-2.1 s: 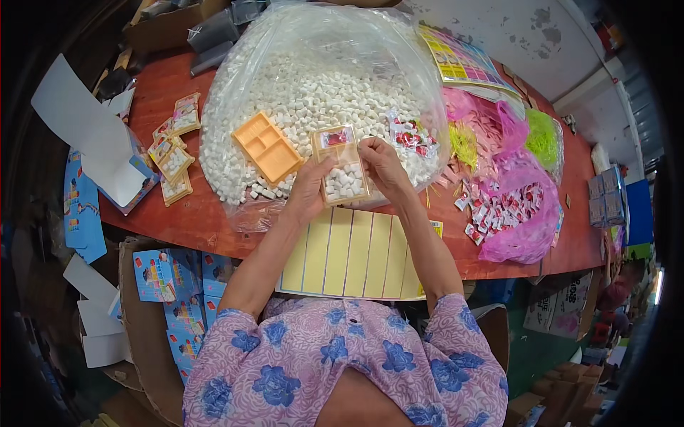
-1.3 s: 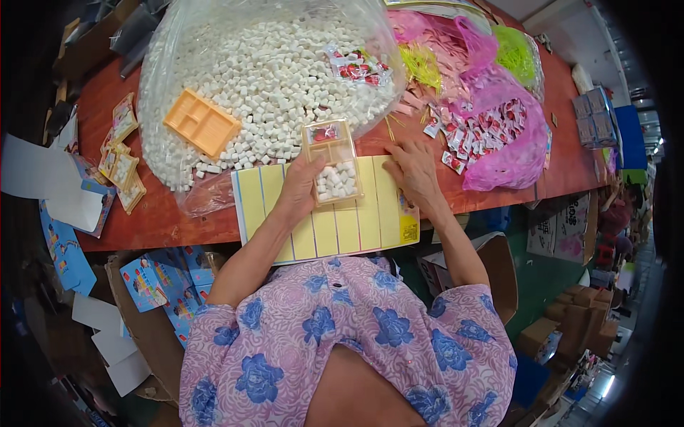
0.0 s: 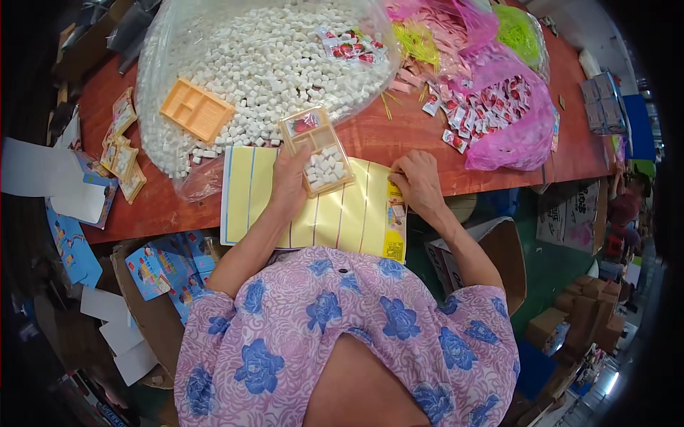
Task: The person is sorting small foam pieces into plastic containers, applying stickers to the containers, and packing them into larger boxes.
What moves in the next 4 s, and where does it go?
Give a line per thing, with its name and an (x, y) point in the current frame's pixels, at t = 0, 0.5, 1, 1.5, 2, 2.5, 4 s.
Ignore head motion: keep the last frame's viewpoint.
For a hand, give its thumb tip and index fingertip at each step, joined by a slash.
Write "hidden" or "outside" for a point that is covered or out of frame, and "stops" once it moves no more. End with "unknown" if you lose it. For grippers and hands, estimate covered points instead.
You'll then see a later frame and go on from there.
filled candy tray with clear cover: (316, 152) (316, 153) (318, 153) (323, 145) (327, 148) (320, 161) (324, 127)
yellow printed sticker label: (395, 216) (396, 216) (398, 215) (544, 191) (317, 150) (334, 147) (311, 131)
left hand: (309, 146)/(310, 136) (306, 148)/(310, 138) (308, 148)/(312, 137) (320, 141)/(322, 132) (321, 146)/(320, 132) (320, 153)/(322, 139) (313, 155)/(293, 134)
right hand: (399, 180)/(397, 165) (410, 192)/(402, 170) (409, 179)/(409, 178) (513, 145)/(516, 136) (363, 109)/(369, 103) (385, 117)/(391, 116) (333, 138)/(355, 96)

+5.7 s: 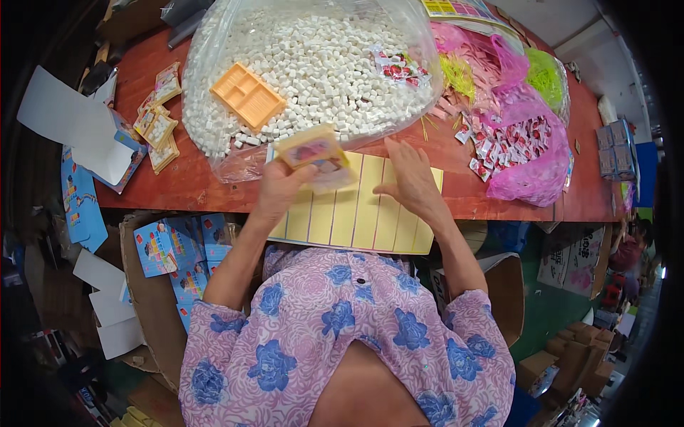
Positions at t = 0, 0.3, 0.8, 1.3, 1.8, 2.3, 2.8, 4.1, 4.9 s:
filled candy tray with clear cover: (317, 160) (254, 150) (261, 136) (301, 164) (290, 163) (207, 135) (177, 104) (173, 148) (184, 168)
yellow sticker backing sheet: (351, 205) (350, 212) (390, 231) (447, 277) hidden hidden hidden hidden hidden
yellow printed sticker label: (320, 163) (250, 141) (256, 121) (303, 150) (291, 155) (208, 128) (173, 100) (163, 142) hidden
yellow-labelled candy tray: (155, 126) (155, 126) (155, 126) (155, 126) (155, 126) (155, 126) (159, 126) (150, 129) (175, 160)
left hand: (319, 171)/(322, 152) (239, 147)/(245, 126) (241, 129)/(248, 112) (293, 151)/(297, 136) (286, 153)/(288, 138) (193, 124)/(200, 111) (152, 137)/(163, 139) (172, 136)/(174, 136) (197, 168)/(155, 164)
right hand: (376, 190)/(384, 148) (396, 198)/(394, 180) (480, 248)/(479, 240) (467, 283)/(469, 278) (464, 242)/(464, 237) (225, 135)/(220, 126) (183, 99)/(184, 102) (168, 132)/(176, 133) (190, 164)/(177, 112)

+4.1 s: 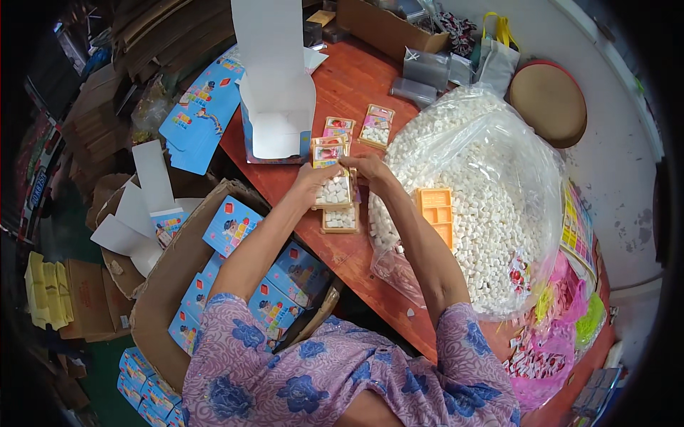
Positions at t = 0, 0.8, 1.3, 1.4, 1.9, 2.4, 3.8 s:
filled candy tray with clear cover: (332, 177) (342, 215) (332, 221) (331, 220) (307, 210) (300, 201) (321, 211)
yellow printed sticker label: (329, 164) hidden hidden hidden (309, 209) (301, 196) (322, 208)
yellow-labelled candy tray: (328, 142) (341, 202) (329, 207) (327, 206) (293, 180) (284, 169) hidden
yellow-labelled candy tray: (340, 215) (339, 191) (325, 194) (323, 192) (287, 172) (279, 160) hidden
pink-labelled candy tray: (338, 130) (338, 130) (338, 130) (338, 130) (338, 130) (328, 158) (329, 175)
left hand: (342, 170)/(340, 168) (352, 225)/(319, 183) (344, 233)/(334, 206) (344, 234)/(336, 206) (317, 216)/(309, 194) (308, 201)/(306, 187) (329, 214)/(330, 200)
right hand: (342, 163)/(344, 168) (357, 224)/(381, 173) (352, 234)/(354, 202) (353, 234)/(351, 203) (330, 153)/(342, 142) (326, 175)/(339, 156) (369, 121)/(389, 116)

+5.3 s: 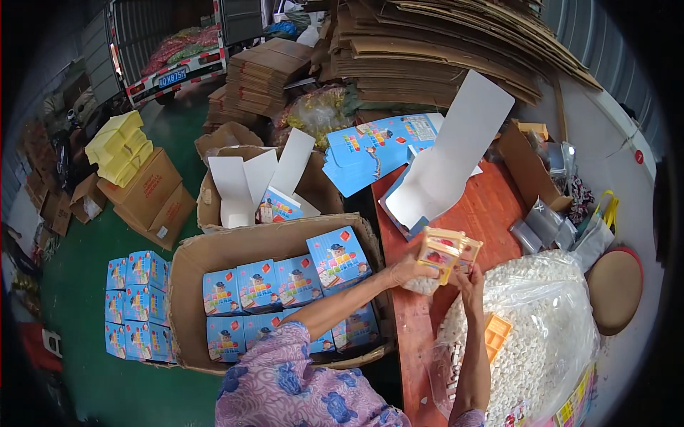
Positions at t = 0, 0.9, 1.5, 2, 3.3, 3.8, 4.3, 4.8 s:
filled candy tray with clear cover: (433, 263) (433, 291) (422, 285) (423, 279) (466, 288) (504, 283) (483, 216) (467, 233)
yellow printed sticker label: (436, 266) hidden hidden (429, 283) (472, 290) (508, 279) (475, 210) (458, 230)
open blue display box with white lid: (417, 201) (417, 201) (417, 201) (417, 201) (417, 201) (417, 201) (447, 237) (456, 260)
left hand: (439, 275)/(445, 254) (430, 303)/(435, 255) (430, 311)/(433, 271) (433, 290)/(435, 266) (471, 298)/(466, 280) (401, 196)/(380, 163) (418, 238)/(414, 212) (432, 268)/(429, 239)
right hand: (459, 274)/(461, 263) (424, 302)/(434, 277) (433, 299)/(460, 262) (420, 310)/(456, 274) (476, 312)/(478, 298) (515, 298)/(511, 290) (493, 223)/(509, 219) (471, 236)/(503, 230)

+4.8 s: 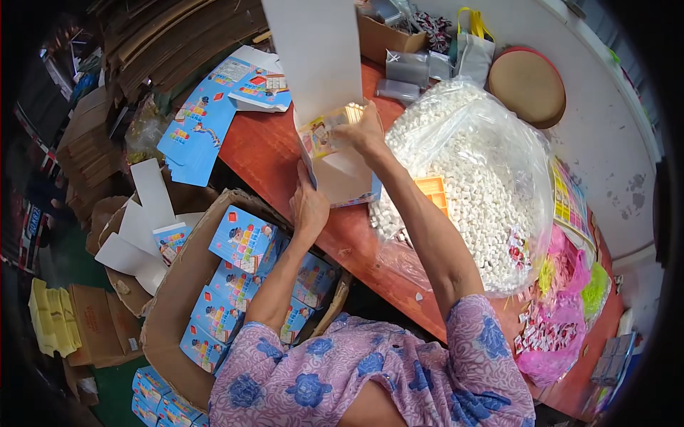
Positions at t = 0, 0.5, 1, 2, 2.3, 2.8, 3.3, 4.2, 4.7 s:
filled candy tray with clear cover: (332, 131) (334, 139) (333, 140) (312, 153) (311, 161) (309, 157) (303, 148) (313, 145) (313, 145)
yellow printed sticker label: (322, 135) (323, 141) (325, 144) (309, 156) (308, 162) (303, 159) (297, 149) (302, 145) (302, 145)
open blue display box with white lid: (340, 162) (341, 167) (338, 162) (325, 171) (327, 173) (323, 173) (320, 166) (308, 161) (323, 165)
orange compartment tray: (431, 193) (431, 193) (431, 193) (431, 193) (431, 193) (431, 193) (431, 193) (431, 193) (446, 206)
left hand: (323, 186)/(301, 164) (325, 194)/(306, 162) (327, 197)/(309, 164) (312, 207)/(291, 180) (312, 209)/(291, 177) (307, 206)/(285, 176) (307, 196)/(279, 171) (303, 200)/(271, 178) (388, 245)/(385, 220)
right hand: (338, 132)/(367, 104) (337, 144)/(362, 112) (336, 139)/(340, 130) (320, 146)/(335, 132) (323, 159)/(329, 151) (319, 170)/(321, 160) (315, 158)/(312, 144) (327, 206)/(328, 200) (426, 232)/(430, 234)

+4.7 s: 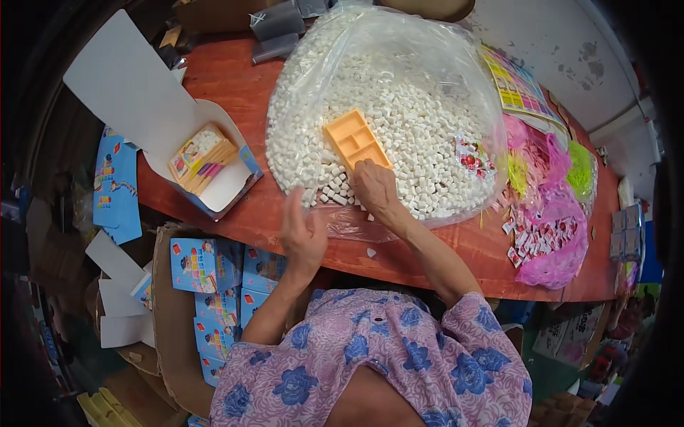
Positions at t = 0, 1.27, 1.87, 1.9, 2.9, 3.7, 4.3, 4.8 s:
orange compartment tray: (357, 144) (378, 153) (383, 144) (382, 145) (385, 144) (388, 148) (391, 152) (404, 163)
handful of white foam pieces: hidden hidden (400, 140) (397, 138) (375, 149) (381, 153) (386, 157) (401, 174)
left hand: (311, 213)/(293, 191) (362, 148)/(357, 137) (373, 138)/(372, 131) (370, 138)/(372, 131) (354, 130)/(369, 126) unknown
right hand: (357, 177)/(363, 176) (404, 172)/(407, 150) (396, 146)/(404, 134) (396, 145)/(403, 133) (428, 151)/(427, 152) (489, 200)/(491, 198) (471, 208)/(471, 207) (469, 167)/(466, 161)

